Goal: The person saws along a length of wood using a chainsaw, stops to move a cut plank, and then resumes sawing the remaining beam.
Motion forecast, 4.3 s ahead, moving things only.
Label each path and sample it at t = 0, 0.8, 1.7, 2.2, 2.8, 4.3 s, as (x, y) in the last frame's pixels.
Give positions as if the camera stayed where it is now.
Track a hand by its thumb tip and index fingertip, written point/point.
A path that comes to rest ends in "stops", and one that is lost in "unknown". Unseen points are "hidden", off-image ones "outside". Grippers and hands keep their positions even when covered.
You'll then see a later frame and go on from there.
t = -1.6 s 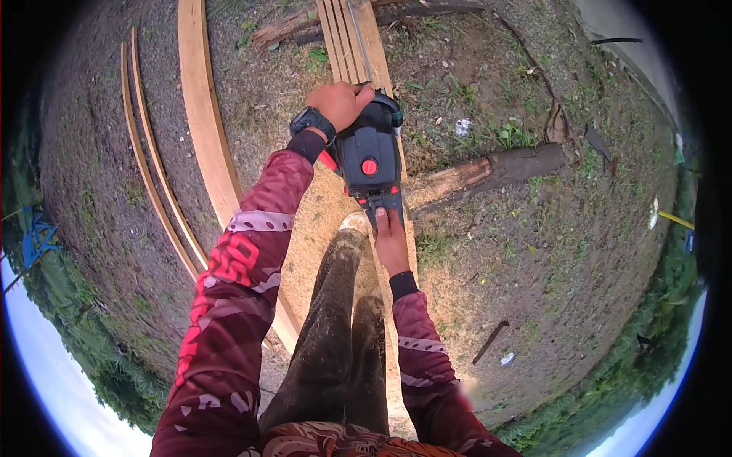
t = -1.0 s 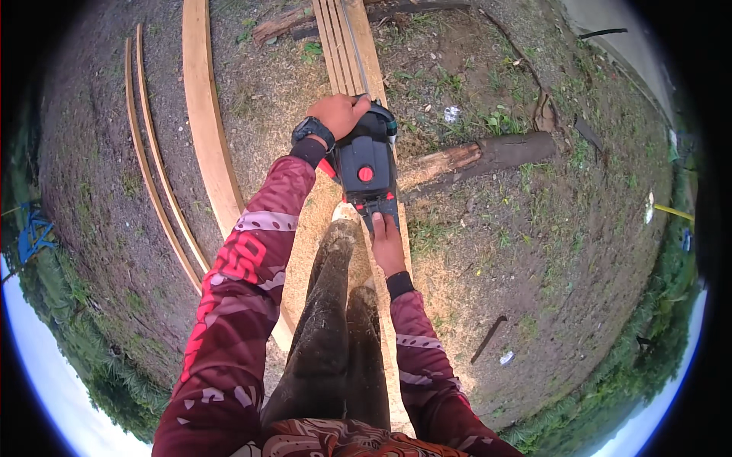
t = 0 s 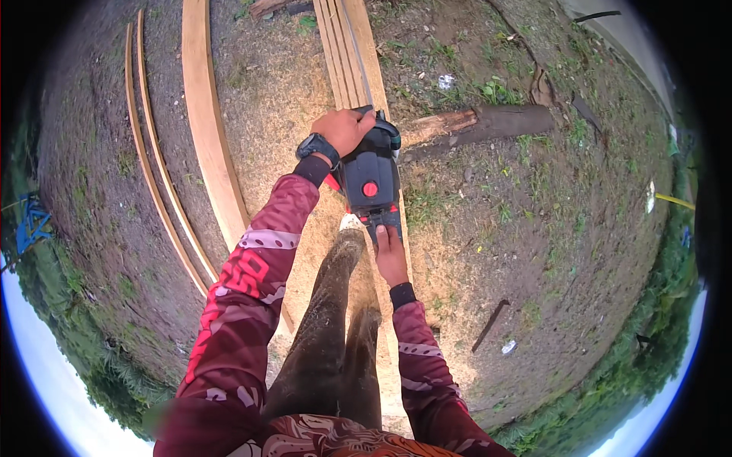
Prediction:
black and red chainsaw: (369, 176) (381, 233) (370, 186) (385, 230) (393, 278) (392, 278)
left hand: (373, 112)/(359, 122) (390, 181)/(375, 185) (378, 120)/(356, 129) (393, 173)/(373, 176) (403, 236)/(386, 235) (401, 236)/(384, 233)
right hand: (381, 225)/(377, 227) (392, 275)/(389, 273) (386, 239)/(384, 240) (393, 272)/(391, 269) (401, 313)/(399, 310) (400, 312)/(397, 308)

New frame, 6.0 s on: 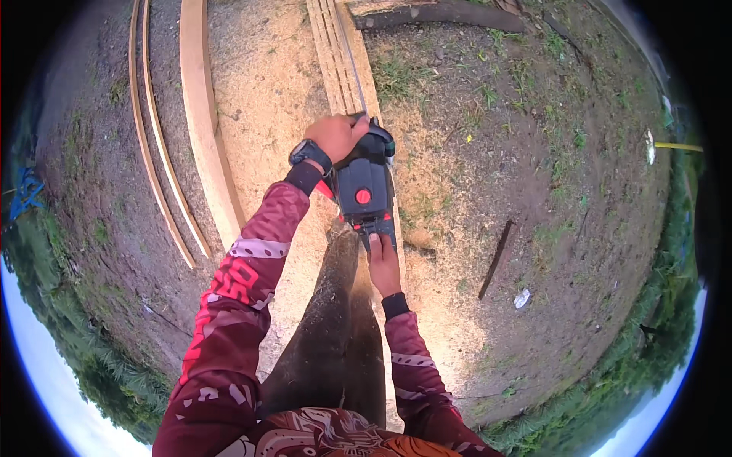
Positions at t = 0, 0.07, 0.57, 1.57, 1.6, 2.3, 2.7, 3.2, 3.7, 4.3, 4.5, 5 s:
black and red chainsaw: (361, 184) (361, 173) (347, 95) (361, 176) (361, 179) (378, 241) (389, 337) (351, 401) (305, 386) (295, 392) stops
left hand: (370, 125)/(356, 134) (369, 108)/(354, 118) (350, 35)/(333, 51) (367, 110)/(347, 122) (369, 114)/(348, 126) (386, 185)/(370, 187) (391, 304)/(374, 302) (319, 383)/(312, 378) (256, 353)/(262, 363) (261, 351)/(263, 365) (266, 356)/(266, 369) (257, 354)/(263, 368)
right hand: (376, 239)/(375, 241) (375, 224)/(373, 227) (362, 145)/(365, 159) (377, 227)/(377, 229) (377, 232)/(377, 233) (391, 283)/(390, 284) (397, 366)/(396, 356) (383, 425)/(379, 416) (351, 407)/(353, 406) (337, 421)/(338, 421) (339, 421)/(340, 421) (341, 414)/(345, 415)

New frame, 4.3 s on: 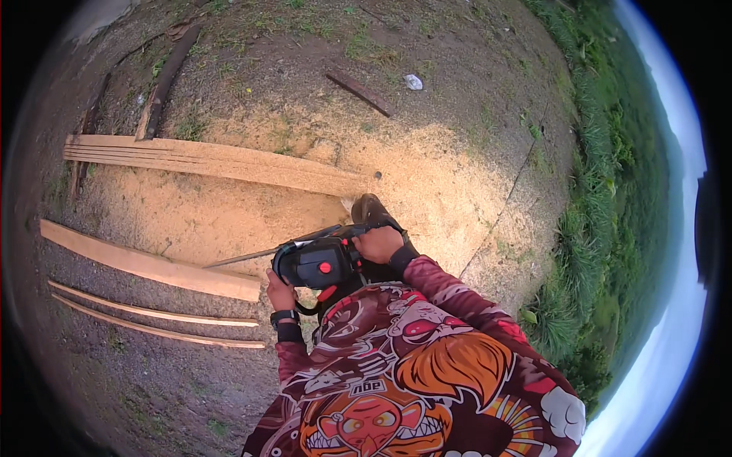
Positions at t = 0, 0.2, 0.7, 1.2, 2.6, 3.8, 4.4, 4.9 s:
black and red chainsaw: (313, 262) (318, 259) (315, 260) (335, 269) (437, 309) (418, 284) (343, 267) (363, 218)
long wooden beam with lengthwise saw cuts: (206, 159) (206, 159) (206, 159) (206, 159) (314, 188) (285, 166) (183, 148) (183, 148)
left hand: (265, 265)/(286, 278) (269, 263)/(289, 276) (270, 272)/(290, 281) (317, 303)/(326, 299) (406, 350)/(408, 353) (395, 323)/(395, 335) (336, 312)/(355, 304) (321, 223)/(342, 230)
right hand: (357, 240)/(371, 245) (360, 239)/(373, 244) (354, 234)/(369, 237) (336, 193)/(344, 192) (354, 185)/(354, 183) (355, 165)/(355, 158) (338, 209)/(330, 206) (407, 202)/(403, 195)

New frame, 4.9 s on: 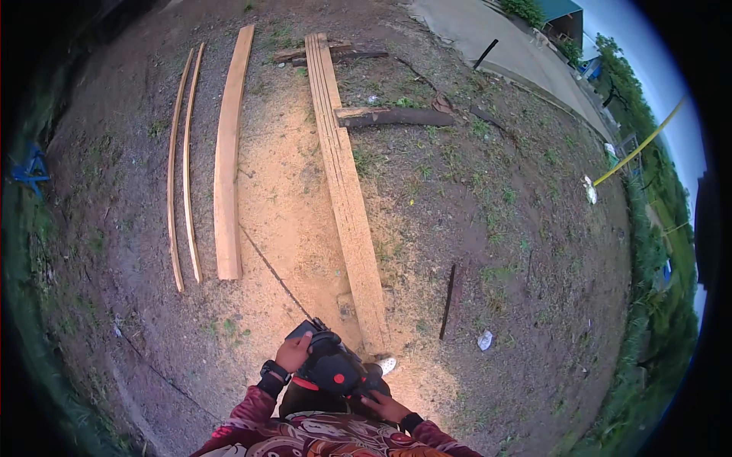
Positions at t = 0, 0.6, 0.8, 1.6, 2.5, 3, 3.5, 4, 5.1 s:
black and red chainsaw: (329, 366) (375, 332) (363, 291) (338, 257) (311, 222) (315, 238) (354, 275) (369, 247) (355, 200)
left hand: (308, 331)/(310, 351) (351, 290)/(348, 316) (331, 252)/(335, 280) (294, 275)/(278, 276) (270, 222)/(273, 238) (296, 202)/(293, 224) (364, 219)/(351, 237) (375, 197)/(362, 213) (357, 158)/(347, 172)
right hand: (362, 398)/(369, 391) (412, 366)/(417, 358) (408, 321)/(413, 317) (349, 133)/(345, 129) (396, 172)/(394, 171) (355, 272)/(363, 274) (361, 327)/(361, 330) (379, 288)/(377, 298) (365, 236)/(367, 244)

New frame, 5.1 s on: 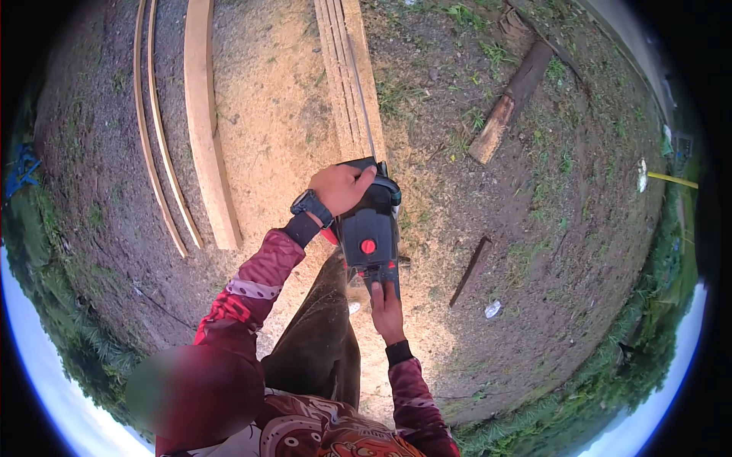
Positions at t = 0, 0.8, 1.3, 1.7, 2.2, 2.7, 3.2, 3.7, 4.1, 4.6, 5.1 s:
black and red chainsaw: (367, 231) (372, 216) (378, 259) (383, 285) (374, 262) (375, 260) (374, 244) (379, 271) (386, 293) (387, 323) (379, 284)
left hand: (376, 167)/(358, 182) (377, 152)/(356, 166) (386, 212)/(367, 217) (392, 246)/(376, 246) (385, 215)/(364, 217) (385, 211)/(364, 215) (383, 193)/(360, 198) (388, 224)/(366, 228) (394, 257)/(375, 254) (397, 295)/(381, 291) (390, 247)/(371, 243)
right hand: (377, 283)/(379, 280) (381, 268)/(381, 267) (386, 301)/(386, 299) (389, 321)/(389, 316) (382, 303)/(382, 302) (384, 300)/(384, 296) (383, 289)/(384, 289) (388, 310)/(388, 307) (392, 327)/(391, 321) (393, 351)/(394, 341) (388, 320)/(388, 315)

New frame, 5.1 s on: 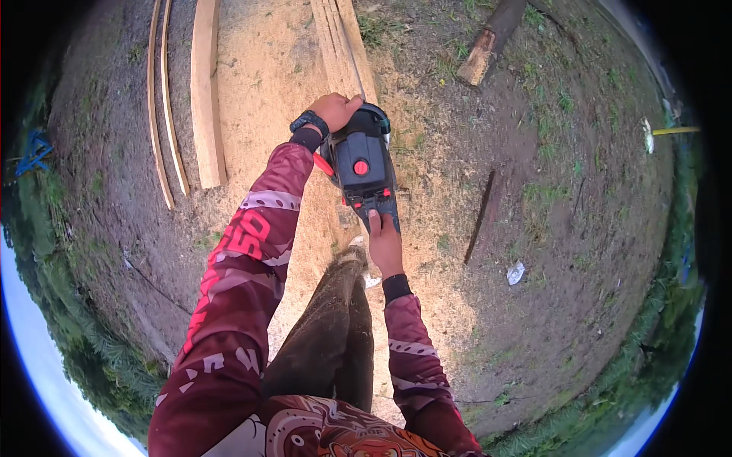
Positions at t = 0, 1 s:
black and red chainsaw: (359, 155) (378, 222)
left hand: (365, 98)/(347, 111) (382, 166)/(364, 174)
right hand: (375, 209)/(378, 216) (391, 270)/(392, 269)

